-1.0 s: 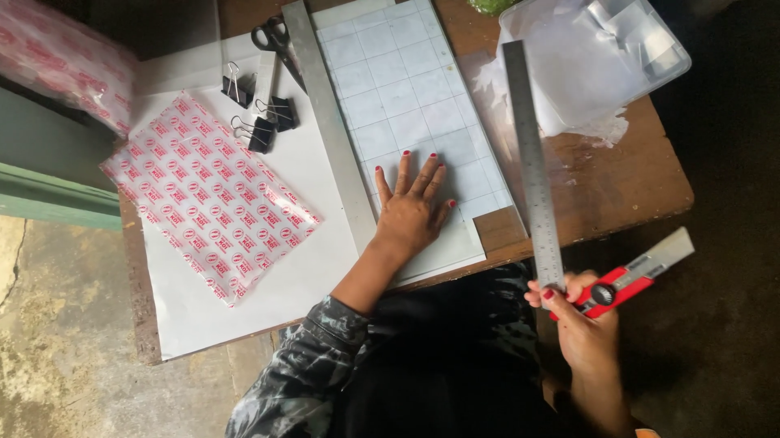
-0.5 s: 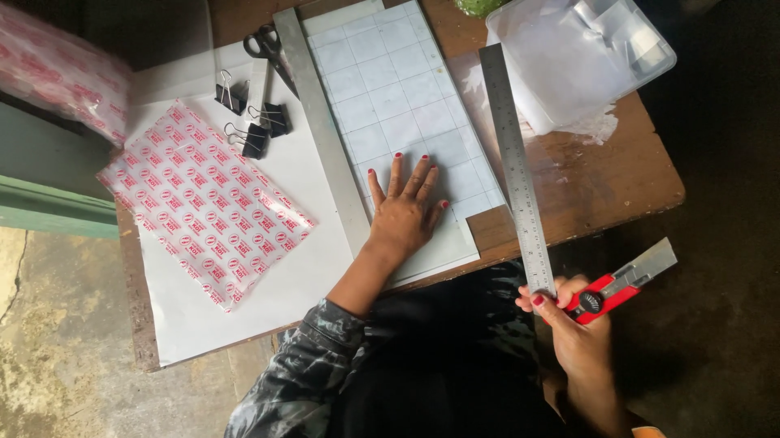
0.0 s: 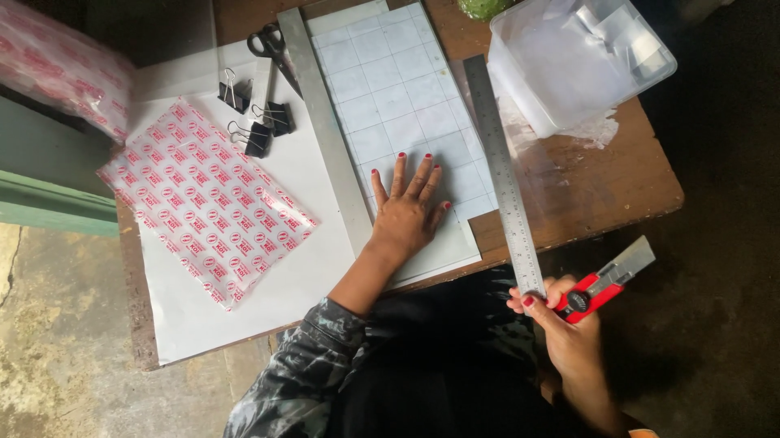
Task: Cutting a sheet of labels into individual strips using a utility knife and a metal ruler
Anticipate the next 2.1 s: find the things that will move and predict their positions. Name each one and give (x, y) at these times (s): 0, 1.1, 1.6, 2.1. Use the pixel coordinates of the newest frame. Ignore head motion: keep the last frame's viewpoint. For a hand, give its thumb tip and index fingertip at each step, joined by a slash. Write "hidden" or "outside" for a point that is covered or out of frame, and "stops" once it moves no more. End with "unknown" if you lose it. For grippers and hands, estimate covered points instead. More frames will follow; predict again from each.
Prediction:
metal ruler: (503, 180) (537, 175) (516, 179) (450, 192)
red utility knife: (602, 283) (628, 275) (612, 274) (534, 264)
left hand: (445, 206)/(437, 168) (431, 197)/(422, 170) (433, 198)/(421, 170) (427, 194)/(415, 162)
right hand: (527, 301)/(549, 308) (551, 287)/(570, 296) (537, 291)/(557, 300) (483, 288)/(503, 294)

